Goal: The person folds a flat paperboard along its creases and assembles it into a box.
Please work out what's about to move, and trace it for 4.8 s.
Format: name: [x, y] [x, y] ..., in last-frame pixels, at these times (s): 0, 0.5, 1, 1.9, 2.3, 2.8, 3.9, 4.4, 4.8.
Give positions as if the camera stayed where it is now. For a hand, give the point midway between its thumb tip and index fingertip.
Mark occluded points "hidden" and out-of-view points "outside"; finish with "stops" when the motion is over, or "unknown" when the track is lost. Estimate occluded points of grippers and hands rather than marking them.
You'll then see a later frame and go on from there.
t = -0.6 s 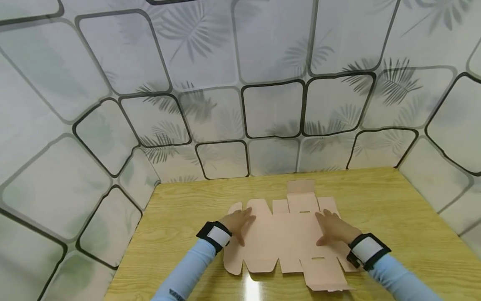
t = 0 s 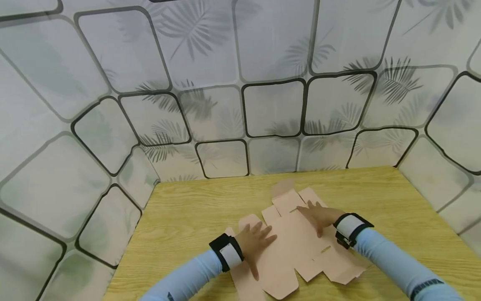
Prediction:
pink paperboard box: [293, 242] [293, 234] [292, 232] [288, 226] [288, 227] [286, 224] [282, 226] stops
left hand: [267, 256] [293, 265] [308, 259] [305, 259] [305, 259] [304, 257] [253, 166] [265, 184] [270, 184]
right hand: [307, 222] [291, 207] [272, 205] [272, 186] [275, 184] [281, 179] [279, 180] stops

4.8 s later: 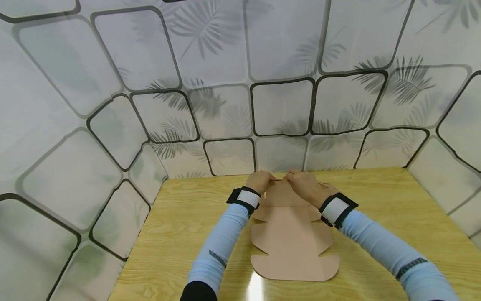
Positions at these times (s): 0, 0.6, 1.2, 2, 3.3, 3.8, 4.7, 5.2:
left hand: [277, 183] [277, 182] [263, 189] [273, 215] [234, 183] [255, 191] [270, 197] [264, 198]
right hand: [285, 180] [284, 181] [285, 181] [284, 184] [284, 187] [283, 187] [286, 197] [286, 204]

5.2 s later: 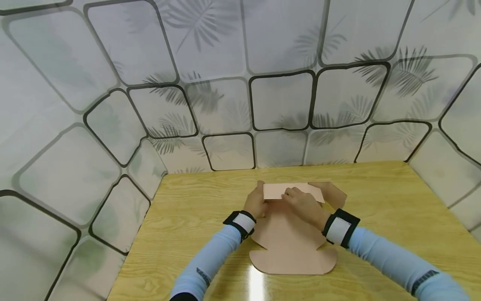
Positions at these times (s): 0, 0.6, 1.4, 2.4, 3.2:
left hand: [264, 194] [265, 199] [264, 187] [263, 185] [266, 183]
right hand: [285, 199] [283, 200] [285, 184] [288, 178] [313, 208]

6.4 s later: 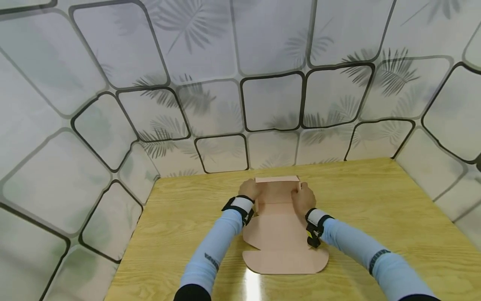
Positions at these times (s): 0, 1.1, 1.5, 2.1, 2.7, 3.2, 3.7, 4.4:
pink paperboard box: [280, 217] [280, 218] [279, 219] [282, 218] [283, 223] [281, 221] [281, 218] [272, 206]
left hand: [258, 189] [258, 191] [257, 189] [258, 188] [260, 195] [259, 193] [273, 239] [248, 214]
right hand: [296, 189] [297, 184] [297, 184] [295, 181] [299, 187] [288, 194] [284, 185] [300, 201]

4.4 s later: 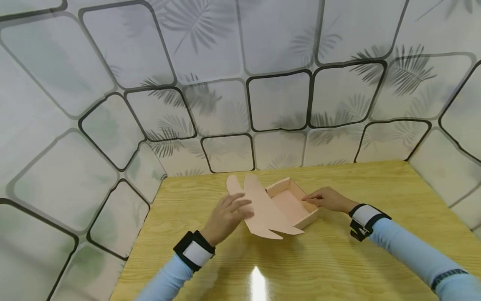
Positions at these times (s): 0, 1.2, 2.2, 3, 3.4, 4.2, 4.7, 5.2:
pink paperboard box: [277, 207] [291, 206] [289, 209] [291, 220] [290, 227] [292, 210] [286, 200] [285, 200]
left hand: [251, 215] [273, 158] [263, 180] [272, 218] [269, 223] [272, 205] [259, 189] [265, 192]
right hand: [306, 204] [323, 173] [310, 184] [308, 219] [313, 224] [310, 199] [310, 182] [312, 184]

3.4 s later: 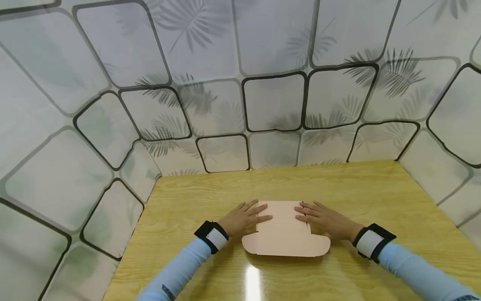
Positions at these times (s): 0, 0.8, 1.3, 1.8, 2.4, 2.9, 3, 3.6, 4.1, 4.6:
pink paperboard box: [285, 227] [287, 211] [280, 201] stops
left hand: [264, 224] [267, 206] [254, 190] [260, 193] [261, 196] [260, 193] [259, 193] [258, 196] [259, 194] [255, 189]
right hand: [307, 224] [304, 199] [304, 183] [306, 185] [293, 190] [296, 184] [299, 183] [300, 184] [298, 186] [299, 193]

